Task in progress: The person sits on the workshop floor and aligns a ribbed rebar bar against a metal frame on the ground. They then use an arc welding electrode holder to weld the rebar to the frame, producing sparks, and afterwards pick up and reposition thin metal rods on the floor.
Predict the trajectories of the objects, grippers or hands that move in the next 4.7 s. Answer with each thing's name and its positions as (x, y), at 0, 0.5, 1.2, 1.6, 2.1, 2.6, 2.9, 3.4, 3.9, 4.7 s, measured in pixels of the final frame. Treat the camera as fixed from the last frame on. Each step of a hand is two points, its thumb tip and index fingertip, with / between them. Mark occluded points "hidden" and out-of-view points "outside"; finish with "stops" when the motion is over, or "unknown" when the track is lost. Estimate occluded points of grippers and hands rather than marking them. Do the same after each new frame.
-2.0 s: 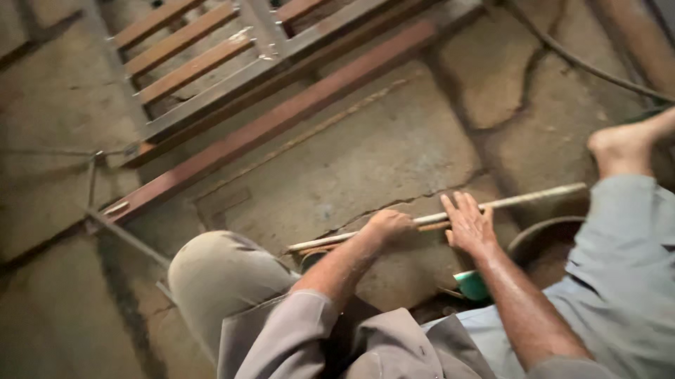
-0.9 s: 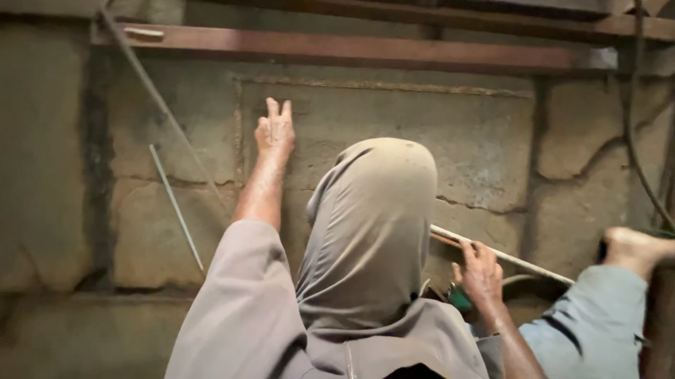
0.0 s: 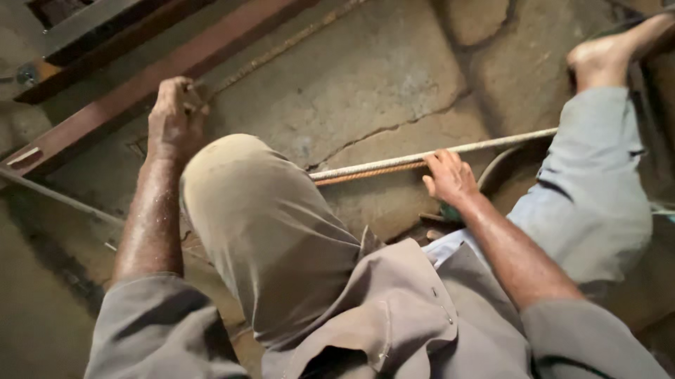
short orange ribbed rebar: (385, 171) (390, 175) (507, 152) (505, 97) (512, 117) (514, 87) (506, 76) (499, 61) (482, 46) (473, 31)
long pale ribbed rebar: (427, 156) (427, 156) (427, 156) (427, 156) (438, 155) (382, 170) (356, 175) (364, 181) (386, 158) (386, 158)
metal try square: (195, 101) outside (333, 68) (331, 74) (329, 80) stops
left hand: (205, 110)/(191, 88) (242, 10)/outside (312, 70)/(301, 68) (320, 108)/(318, 99) (383, 165)/(381, 165) (355, 176)/(354, 180) (349, 176)/(347, 182) (360, 183)/(358, 188) (406, 111)/(408, 110) (435, 56)/(441, 47)
right hand: (426, 180)/(425, 158) (413, 171)/(412, 169) (499, 170)/(490, 160) (502, 144)/(497, 138) (469, 150)/(469, 145) (480, 127)/(484, 119) (484, 118)/(488, 106) (476, 104)/(482, 95) (469, 113)/(475, 108) (476, 114)/(479, 105)

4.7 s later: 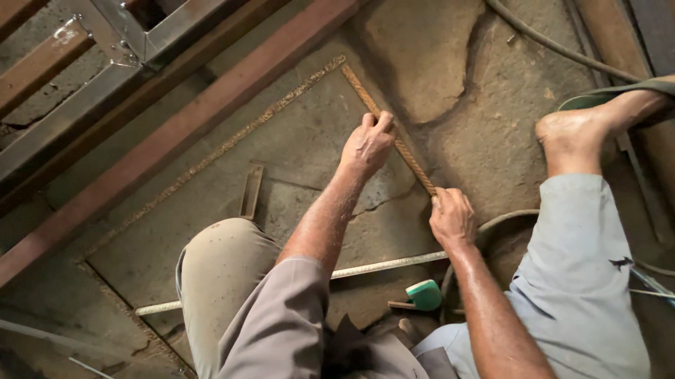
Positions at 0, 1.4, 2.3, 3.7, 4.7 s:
metal try square: (263, 181) (263, 181) (263, 181) (322, 137) (339, 107)
left hand: (382, 142)/(389, 131) (384, 137)/(390, 126) (386, 140)/(396, 127) (302, 142)/(302, 137) (323, 107)/(313, 107)
right hand: (435, 200)/(438, 189) (428, 200)/(433, 188) (466, 192)/(465, 186) (431, 199)/(434, 186) (428, 198)/(432, 185)

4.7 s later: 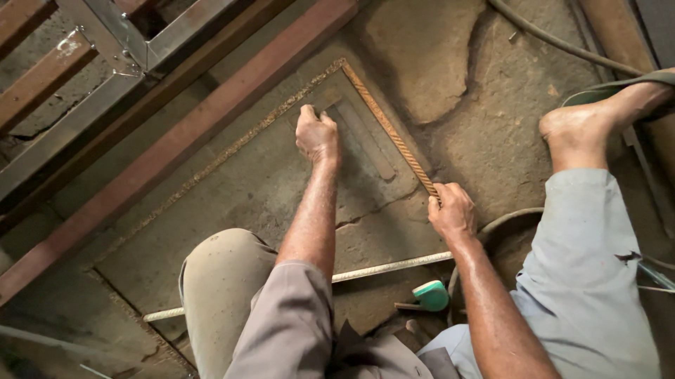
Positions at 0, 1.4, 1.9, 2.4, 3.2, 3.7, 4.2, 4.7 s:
metal try square: (341, 111) (335, 106) (338, 98) (342, 94) stops
left hand: (324, 110)/(314, 110) (302, 103)/(305, 107) (305, 100)/(305, 104) (309, 97)/(309, 100) (303, 99)/(311, 103) (300, 101)/(307, 104) (294, 107)/(297, 110) (292, 105)/(292, 111)

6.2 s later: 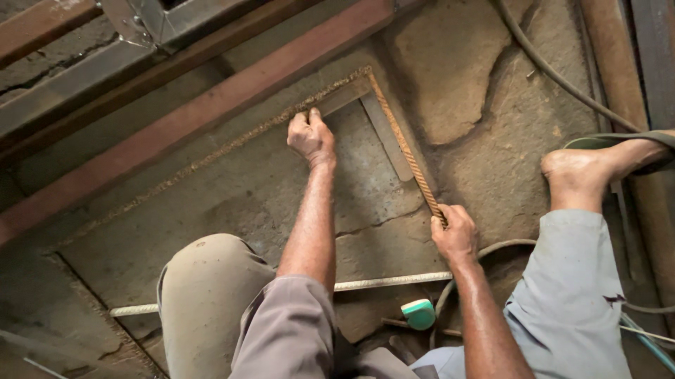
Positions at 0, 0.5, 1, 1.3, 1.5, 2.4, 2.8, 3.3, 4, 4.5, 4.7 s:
right hand: (434, 218)/(439, 206) (435, 217)/(439, 205) (422, 200)/(431, 184) (424, 192)/(430, 180) stops

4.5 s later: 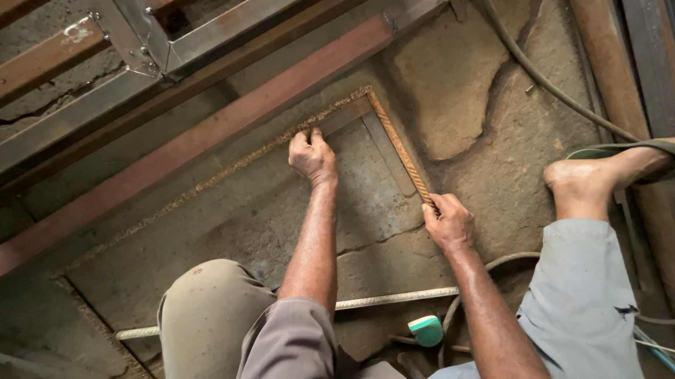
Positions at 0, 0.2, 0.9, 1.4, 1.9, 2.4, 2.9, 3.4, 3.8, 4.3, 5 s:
metal try square: (364, 117) (365, 118) (365, 117) (359, 118) (342, 144) (340, 138) stops
left hand: (315, 127)/(311, 135) (316, 126)/(312, 136) (316, 126)/(312, 137) (324, 127)/(321, 133) (325, 148)/(319, 131) (411, 171)/(407, 168) (382, 91)/(379, 92) (379, 83)/(379, 85) (397, 136)/(394, 129) (406, 154)/(400, 148) (403, 154)/(400, 152)
right hand: (425, 206)/(431, 196) (425, 206)/(431, 195) (425, 205)/(431, 194) (431, 204)/(438, 200) (432, 205)/(438, 197) (444, 208)/(442, 205) (434, 205)/(441, 202) (434, 206)/(441, 203) (440, 208)/(441, 203) (444, 209)/(441, 199) (552, 277)/(560, 262)

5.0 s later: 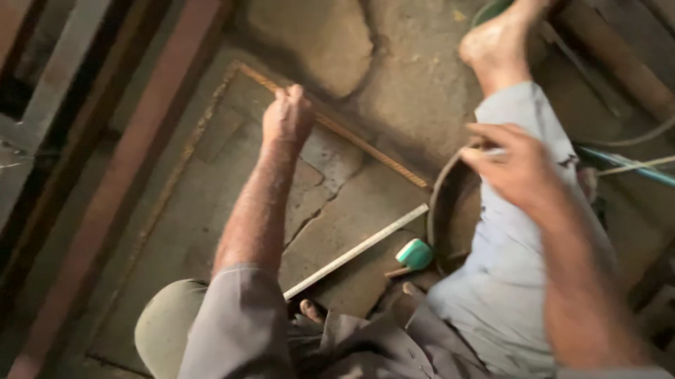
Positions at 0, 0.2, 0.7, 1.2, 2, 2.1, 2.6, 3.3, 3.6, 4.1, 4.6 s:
welding electrode holder with red jaws: (589, 187) (589, 187) (641, 221) (583, 190) (673, 203) (640, 154) (408, 137) (444, 134) (455, 16) (350, 61) (362, 49)
right hand: (478, 160)/(482, 141) (578, 122)/(587, 110) outside outside outside (496, 50)/(502, 12) (438, 186)/(398, 173) (458, 183)/(447, 133) (423, 92)/(436, 22) (346, 113)/(353, 48) (352, 96)/(357, 38)

